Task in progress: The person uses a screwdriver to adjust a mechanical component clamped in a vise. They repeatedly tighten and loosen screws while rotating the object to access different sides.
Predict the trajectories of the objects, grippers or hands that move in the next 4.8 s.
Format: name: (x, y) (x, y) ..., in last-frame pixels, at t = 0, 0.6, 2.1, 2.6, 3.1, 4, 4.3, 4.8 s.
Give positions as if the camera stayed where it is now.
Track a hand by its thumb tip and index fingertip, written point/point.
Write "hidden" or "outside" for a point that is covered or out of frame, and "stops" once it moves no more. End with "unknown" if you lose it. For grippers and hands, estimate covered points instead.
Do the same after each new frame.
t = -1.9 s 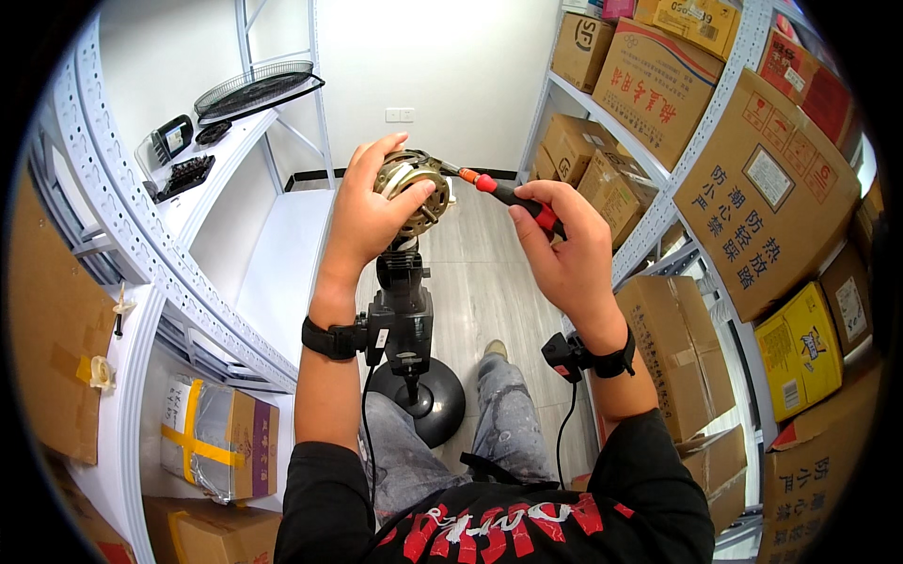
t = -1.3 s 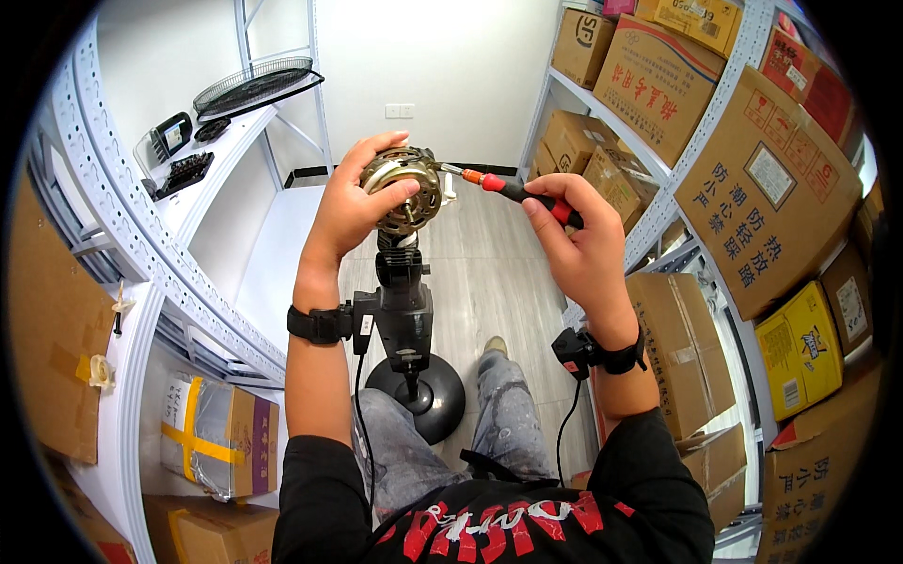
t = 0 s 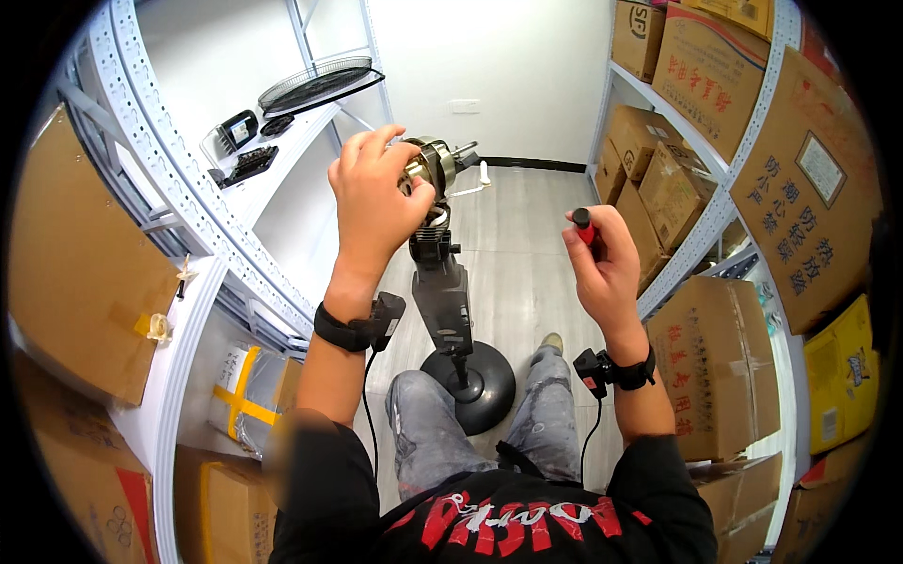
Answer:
red and black screwdriver: (584, 230) (473, 167) (458, 161) stops
left hand: (418, 176)/(414, 154) (398, 173)/(401, 155) (405, 163)/(402, 158) (406, 160)/(404, 155) (404, 161)/(403, 159) (410, 162)/(402, 162) (407, 164)/(401, 161) (391, 160)/(390, 154)
right hand: (561, 232)/(572, 220) (443, 182)/(452, 136) (439, 176)/(435, 147) (438, 178)/(434, 144) (438, 178)/(433, 145) (438, 178)/(432, 145) (438, 180)/(438, 145) (432, 166)/(433, 151)

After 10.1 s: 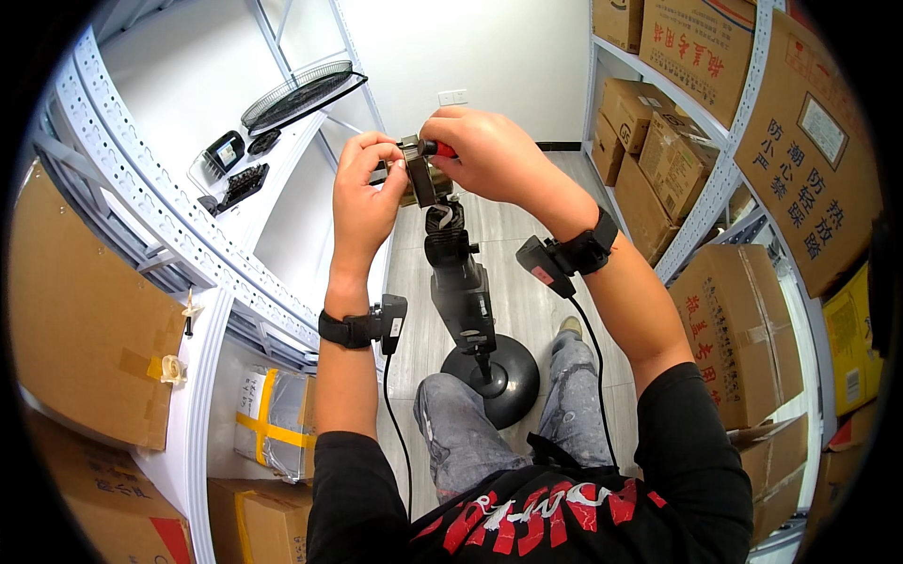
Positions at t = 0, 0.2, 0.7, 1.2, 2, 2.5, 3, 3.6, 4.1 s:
red and black screwdriver: (440, 148) (436, 143) (439, 141) (442, 142) (434, 140) (439, 130) (429, 143) (438, 133) (436, 125)
left hand: (399, 162)/(398, 157) (400, 165)/(398, 159) (438, 172)/(405, 160) (424, 173)/(398, 158) stops

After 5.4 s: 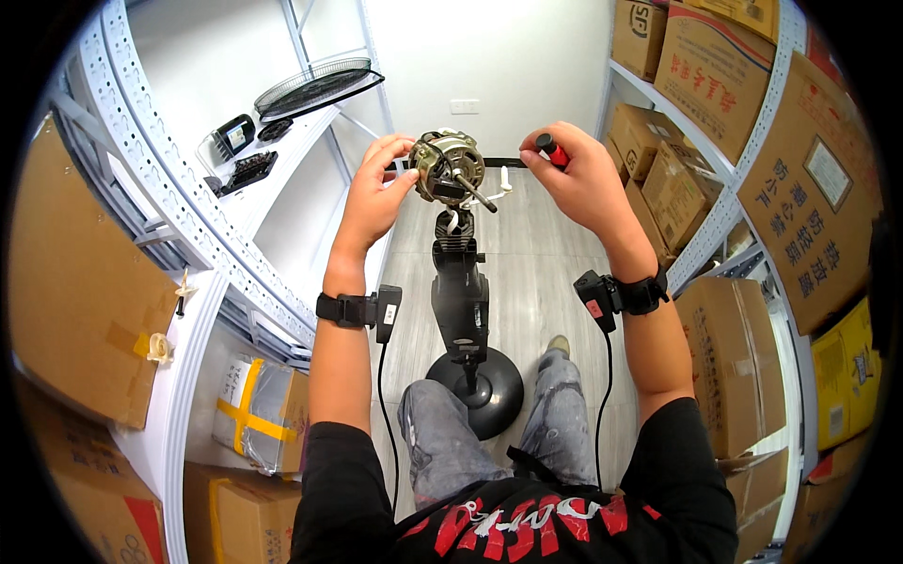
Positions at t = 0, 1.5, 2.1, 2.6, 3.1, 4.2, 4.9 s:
red and black screwdriver: (555, 152) (463, 160) (460, 158) (463, 160) (457, 156) (458, 155) (467, 157)
right hand: (525, 154)/(532, 150) (464, 163)/(460, 154) (464, 160)/(457, 151) (461, 164)/(457, 153) (462, 159)/(459, 151) (461, 159)/(459, 153) (457, 165)/(464, 159)

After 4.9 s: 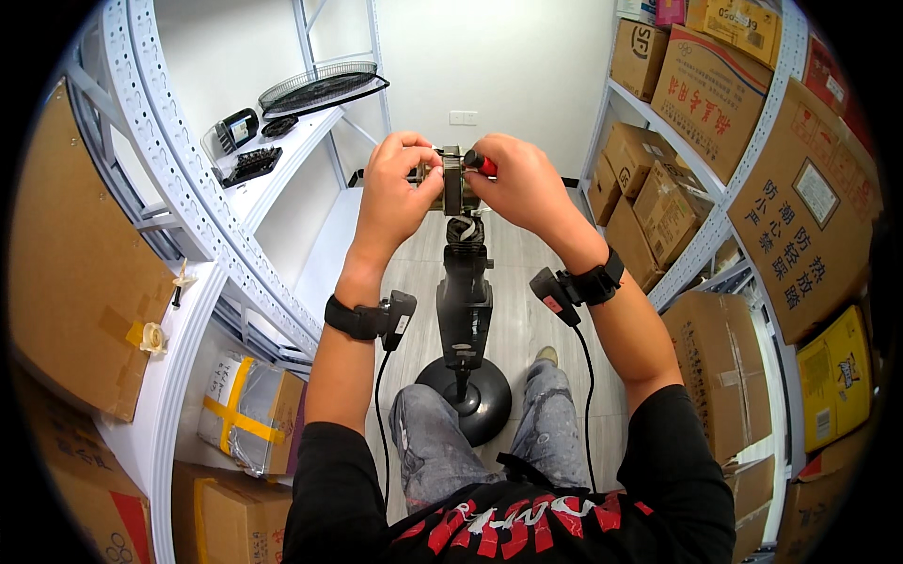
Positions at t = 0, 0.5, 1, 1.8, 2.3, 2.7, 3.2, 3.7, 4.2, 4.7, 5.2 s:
red and black screwdriver: (483, 165) (480, 162) (476, 167) (499, 167) (525, 200) (606, 236) (634, 261) (612, 225) (618, 268) (611, 295) (618, 327)
metal fan motor: (450, 180) (450, 180) (450, 181) (455, 181) (457, 181) (453, 185) (460, 191) (476, 184) (476, 208) (484, 243) (487, 269)
left hand: (437, 172)/(432, 164) (436, 168)/(432, 163) (435, 170)/(432, 168) (436, 177)/(434, 168) (451, 186)/(448, 176) (414, 166)/(392, 128) (448, 198)/(424, 165) (498, 200)/(447, 146) (483, 243)/(447, 169) (486, 294)/(451, 194) (495, 322)/(454, 216)
right hand: (473, 172)/(480, 166) (469, 169)/(471, 159) (471, 171)/(473, 162) (486, 171)/(485, 160) (505, 203)/(507, 194) (577, 220)/(583, 219) (637, 265)/(644, 250) (612, 247)/(624, 221) (630, 302)/(634, 269) (628, 339)/(637, 297) (622, 375)/(640, 331)

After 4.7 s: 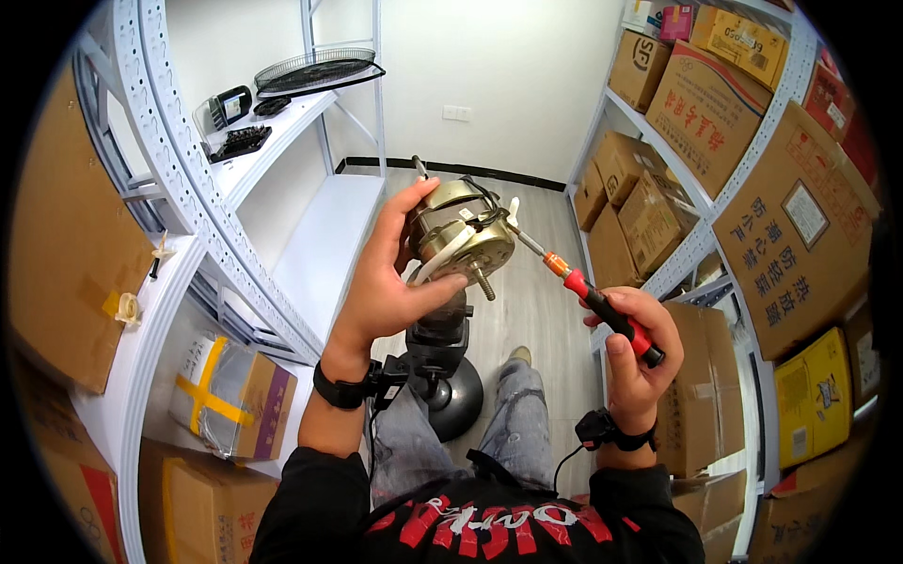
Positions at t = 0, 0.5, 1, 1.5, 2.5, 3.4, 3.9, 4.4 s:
red and black screwdriver: (586, 292) (591, 324) (593, 317) (591, 315) (585, 298) (550, 203) (548, 182) (546, 171)
metal fan motor: (460, 231) (460, 257) (462, 253) (462, 248) (459, 242) (458, 188) stops
left hand: (459, 283)/(431, 181) (466, 311)/(431, 201) (467, 309)/(429, 201) (466, 302)/(429, 201) (463, 291)/(427, 191) (461, 218)/(437, 152) stops
right hand: (601, 337)/(612, 296) (592, 374)/(613, 330) (612, 372)/(621, 319) (611, 378)/(619, 316) (591, 343)/(609, 299) (565, 220)/(566, 201) (564, 195)/(574, 181) (560, 176)/(577, 166)

